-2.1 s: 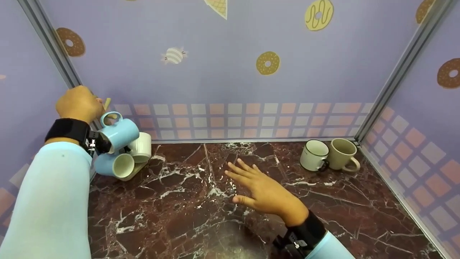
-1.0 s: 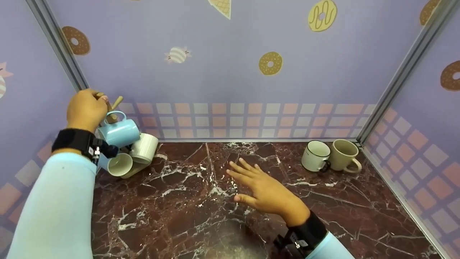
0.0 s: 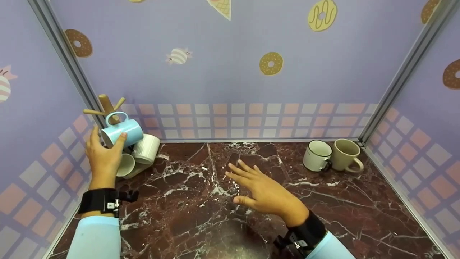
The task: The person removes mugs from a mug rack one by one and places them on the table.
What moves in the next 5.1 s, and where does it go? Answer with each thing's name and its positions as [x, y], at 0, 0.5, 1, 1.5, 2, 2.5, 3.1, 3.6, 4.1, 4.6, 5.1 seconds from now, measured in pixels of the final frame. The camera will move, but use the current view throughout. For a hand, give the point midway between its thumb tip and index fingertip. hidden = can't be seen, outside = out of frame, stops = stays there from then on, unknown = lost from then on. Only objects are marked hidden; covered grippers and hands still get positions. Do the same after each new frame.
light blue mug: [123, 133] [122, 134] [122, 133] [123, 132] [151, 134] [199, 153] [221, 171] [227, 179] [228, 183] [234, 168] [266, 151]
left hand: [107, 126] [110, 127] [113, 128] [116, 126] [146, 128] [196, 148] [222, 168] [227, 176] [227, 182] [226, 164] [244, 182]

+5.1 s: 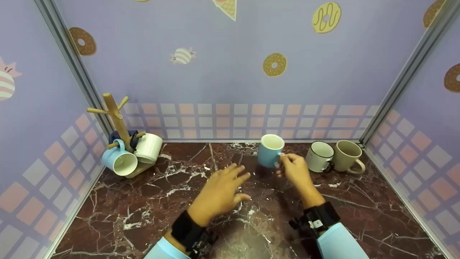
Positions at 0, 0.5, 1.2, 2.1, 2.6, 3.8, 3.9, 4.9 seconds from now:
light blue mug: [270, 151] [291, 153] [293, 154] stops
left hand: [247, 182] [259, 199] unknown
right hand: [278, 156] [295, 156] [297, 159] [304, 152] [276, 146] [231, 176] [230, 177] unknown

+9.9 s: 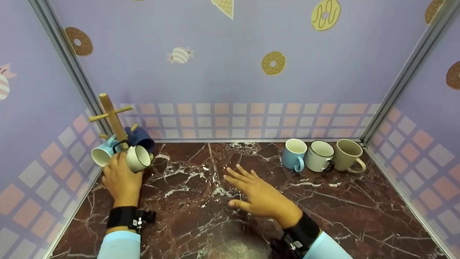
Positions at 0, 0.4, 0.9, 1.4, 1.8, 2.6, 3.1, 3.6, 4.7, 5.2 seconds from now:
white ribbed mug with black handle: [137, 159] [138, 159] [139, 158] [145, 152] [169, 141] [223, 167] [233, 186] [232, 194] [241, 157] [253, 149]
left hand: [132, 158] [134, 158] [136, 157] [142, 151] [167, 141] [220, 165] [229, 183] [227, 188] [220, 154] [234, 162]

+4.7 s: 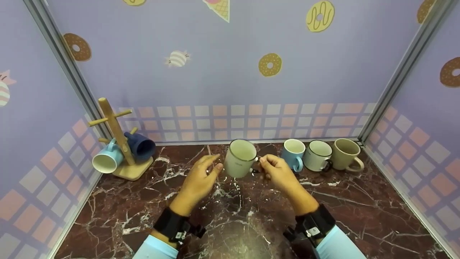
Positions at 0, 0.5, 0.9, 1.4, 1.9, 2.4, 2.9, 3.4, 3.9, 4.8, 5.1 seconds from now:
white ribbed mug with black handle: [240, 158] [251, 150] [259, 150] [266, 154] stops
left hand: [219, 156] [233, 164] [245, 176] [255, 188] [255, 191] [253, 192] [252, 193] [250, 193] [234, 178] [181, 146] [155, 133]
right hand: [258, 161] [264, 157] [269, 158] [272, 160] [272, 161] [271, 162] [269, 162] [269, 163] [272, 156] [241, 165] [235, 172]

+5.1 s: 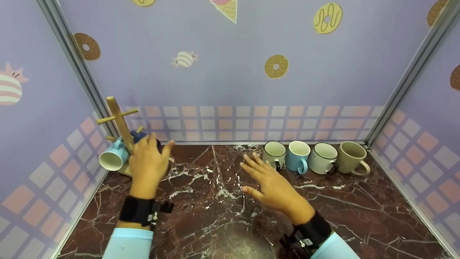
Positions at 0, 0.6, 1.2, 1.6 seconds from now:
left hand: [161, 132] [119, 105] [115, 98] unknown
right hand: [239, 172] [228, 185] [225, 190] unknown

